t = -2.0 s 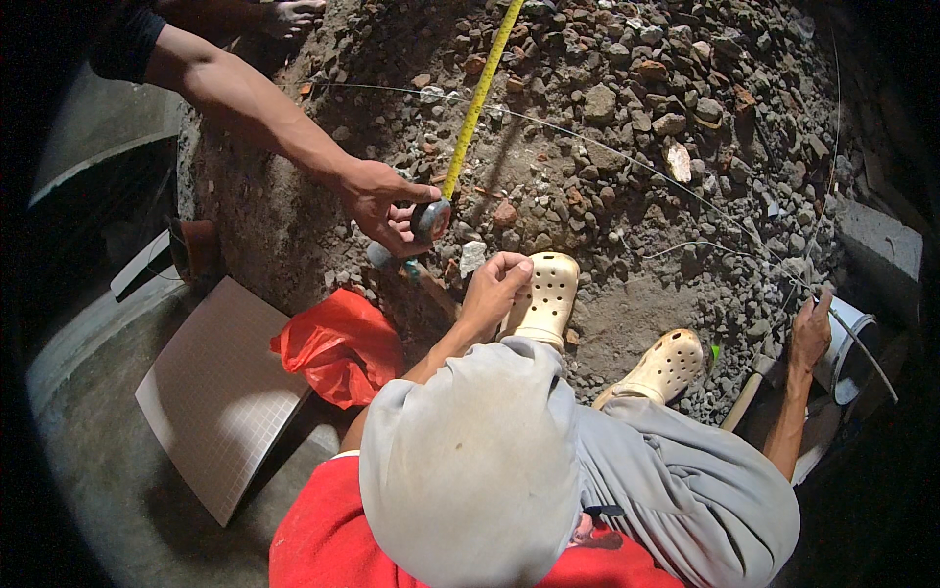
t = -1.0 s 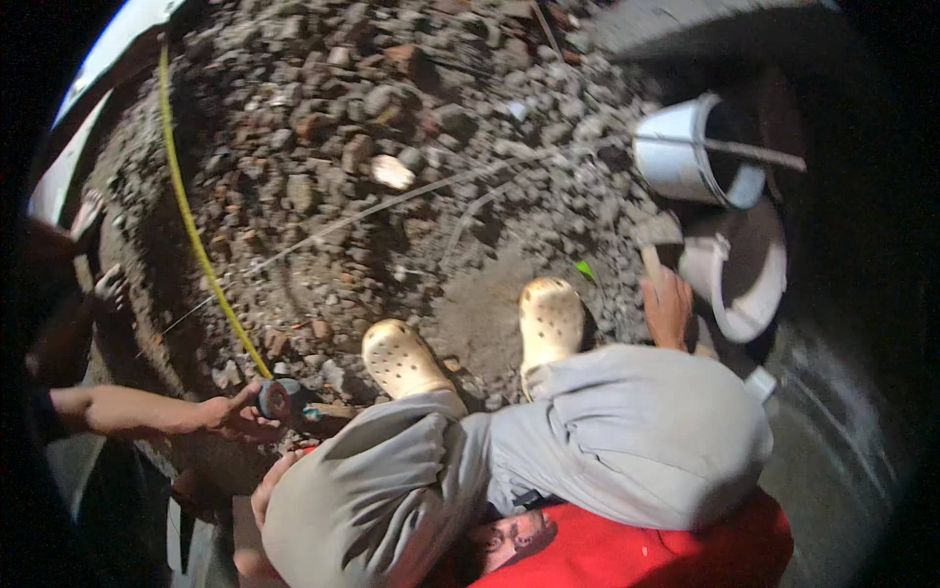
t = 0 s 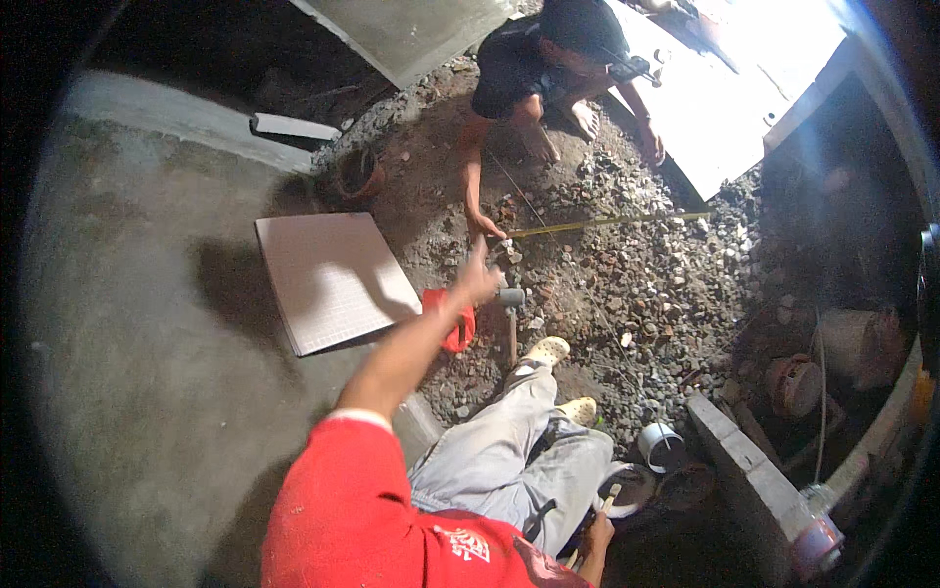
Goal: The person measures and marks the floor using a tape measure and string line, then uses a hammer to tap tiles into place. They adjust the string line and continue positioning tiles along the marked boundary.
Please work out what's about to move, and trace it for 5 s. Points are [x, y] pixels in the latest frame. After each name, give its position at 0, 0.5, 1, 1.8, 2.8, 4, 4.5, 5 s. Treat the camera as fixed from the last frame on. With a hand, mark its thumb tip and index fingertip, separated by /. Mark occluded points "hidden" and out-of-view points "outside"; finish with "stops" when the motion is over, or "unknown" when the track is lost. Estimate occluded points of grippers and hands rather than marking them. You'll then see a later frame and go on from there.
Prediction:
hatchet-style hammer with wooden handle: [602, 513] [617, 510] [627, 466] hidden hidden hidden [406, 79] [382, 89]
left hand: [495, 271]/[484, 238] [494, 254]/[491, 244] [465, 369]/[463, 374] [448, 392]/[450, 393] [321, 229]/[329, 234] [322, 152]/[330, 162] [326, 130]/[333, 134] [337, 127]/[339, 143]
right hand: [600, 512]/[590, 523] [614, 511]/[605, 522] [623, 471]/[615, 486] [663, 408]/[662, 425] [507, 202]/[508, 220] [459, 123]/[461, 135] [416, 93]/[418, 105] [386, 97]/[395, 111]

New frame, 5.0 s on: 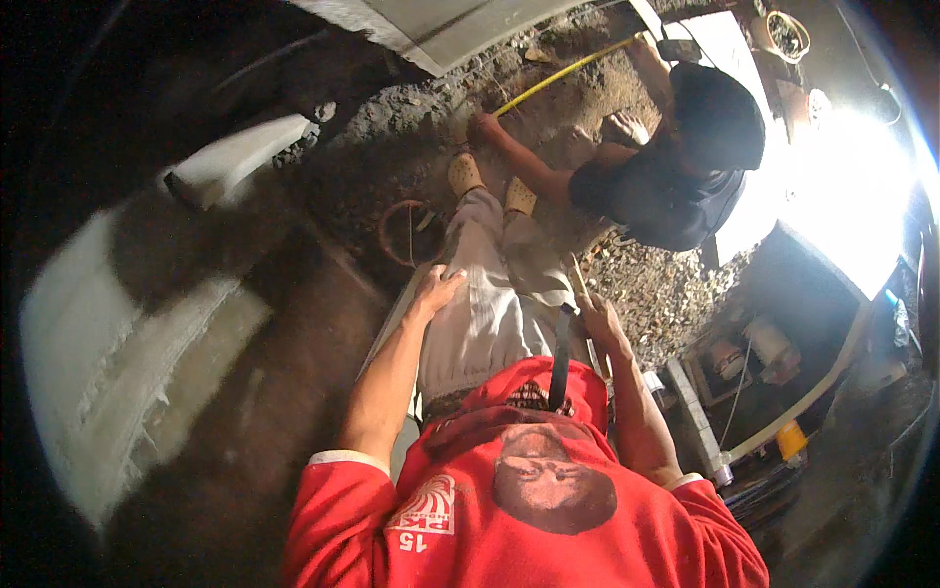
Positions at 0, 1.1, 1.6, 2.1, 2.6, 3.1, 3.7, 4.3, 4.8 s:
hatchet-style hammer with wooden handle: [582, 294] [548, 303] [549, 305] [544, 292] [523, 240] [490, 94] [487, 73] stops
left hand: [461, 272]/[446, 268] [471, 298]/[452, 280] [467, 287]/[455, 275] [476, 68]/[476, 72] [471, 56]/[475, 59] [469, 57]/[473, 56] [470, 56]/[473, 55] [466, 56]/[469, 57] [463, 57]/[466, 58]
right hand: [581, 297]/[582, 303] [550, 315]/[559, 324] [552, 315]/[559, 325] [539, 301]/[546, 308] [518, 250]/[517, 252] [479, 109]/[492, 100] [481, 86]/[486, 80] [482, 86]/[484, 81] [488, 80]/[491, 76]

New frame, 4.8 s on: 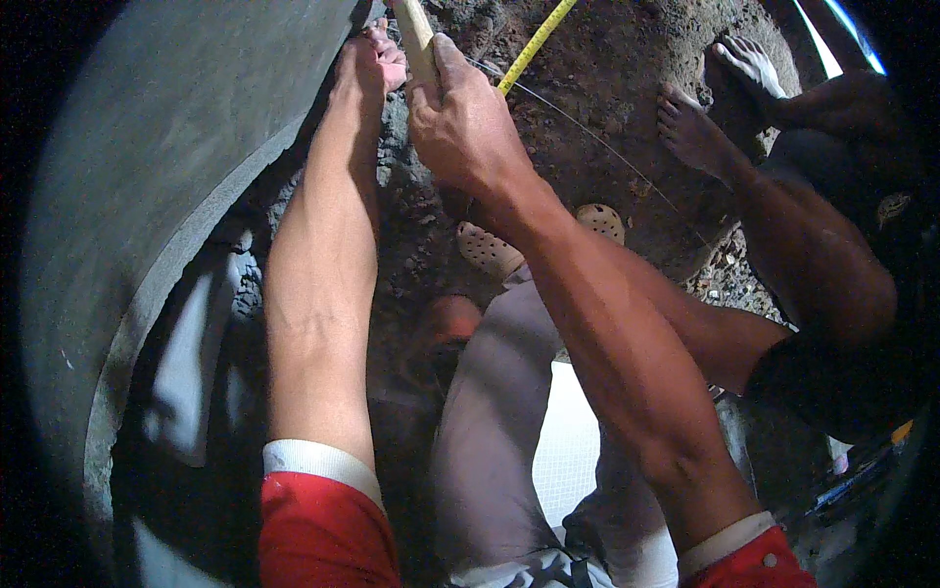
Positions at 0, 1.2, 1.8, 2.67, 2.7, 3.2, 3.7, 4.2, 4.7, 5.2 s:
hatchet-style hammer with wooden handle: [417, 44] [414, 73] [433, 39] [442, 129] [441, 122] [437, 128] [425, 134] [465, 287] [598, 483] [642, 493]
left hand: [367, 34]/[372, 33] [368, 27]/[372, 29] [377, 21]/[377, 28] [377, 24]/[378, 26] [378, 24]/[379, 26] [371, 24]/[381, 24] [373, 29]/[383, 32] [383, 195]/[393, 206] [498, 489]/[492, 482] [505, 537]/[493, 530]
right hand: [422, 81]/[429, 61] [418, 117]/[430, 96] [440, 68]/[452, 40] [440, 193]/[466, 129] [441, 200]/[467, 137] [447, 204]/[469, 130] [430, 209]/[455, 146] [491, 359]/[513, 280] [639, 486]/[648, 465] [660, 483]/[672, 461]

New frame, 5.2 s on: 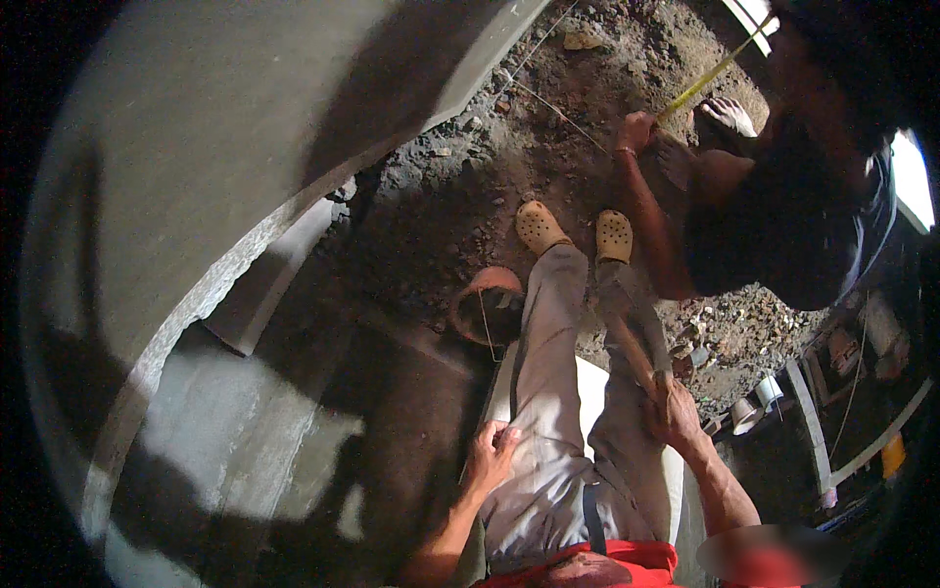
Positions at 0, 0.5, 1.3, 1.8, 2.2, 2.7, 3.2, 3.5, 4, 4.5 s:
hatchet-style hammer with wooden handle: [630, 347] [636, 369] [691, 361] [683, 218] [634, 101] [622, 90] stops
left hand: [519, 432]/[508, 433] [512, 443]/[509, 444] [559, 488]/[551, 482] [483, 270]/[483, 267] [500, 84]/[499, 84] [512, 70]/[511, 73] [502, 66]/[502, 66] [495, 66]/[494, 67] stops
right hand: [649, 405]/[658, 383] [654, 417]/[661, 404] [697, 406]/[705, 391] [696, 265]/[702, 237] [643, 128]/[650, 131] [638, 96]/[650, 99] [509, 58]/[504, 50] [500, 61]/[496, 55] stops

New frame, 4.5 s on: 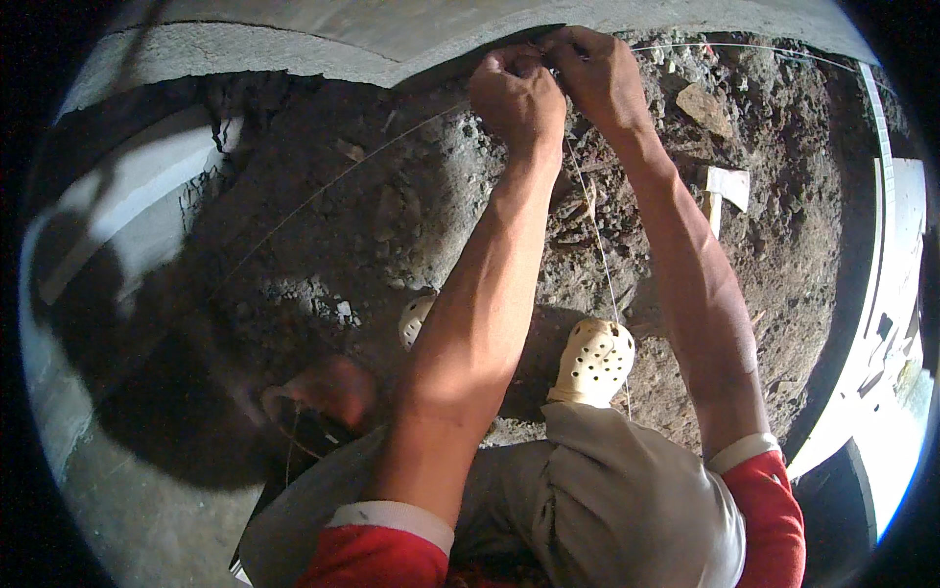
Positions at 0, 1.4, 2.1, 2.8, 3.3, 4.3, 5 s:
right hand: [549, 44]/[550, 43] [550, 48]/[547, 43] [551, 48]/[553, 46] [661, 148]/[664, 123] [629, 250]/[625, 233] [567, 46]/[573, 60] [554, 46]/[552, 50]

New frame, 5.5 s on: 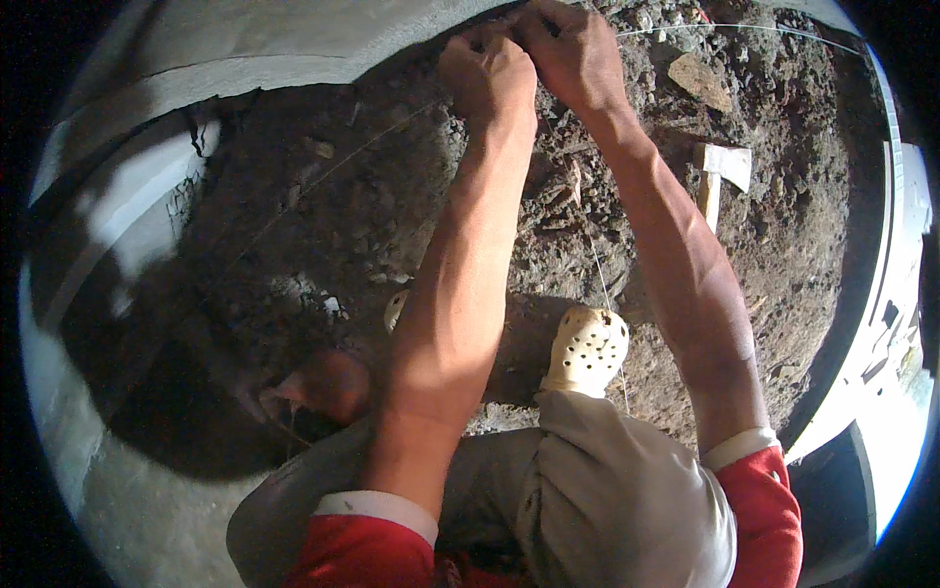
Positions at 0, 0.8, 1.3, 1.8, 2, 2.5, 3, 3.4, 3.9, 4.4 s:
left hand: [499, 30]/[495, 31] [506, 36]/[511, 38] [515, 36]/[519, 50] [499, 33]/[502, 45] [497, 33]/[498, 40] [509, 38]/[487, 43] [503, 26]/[499, 47] [493, 30]/[478, 32] [500, 41]/[489, 43] [501, 40]/[494, 27]
right hand: [525, 21]/[536, 30] [647, 260]/[646, 242] [652, 247]/[647, 227] [651, 233]/[646, 209] [640, 142]/[635, 120] [529, 12]/[536, 22] [530, 13]/[544, 25] [527, 15]/[536, 25] [524, 13]/[523, 10] [663, 234]/[660, 223]

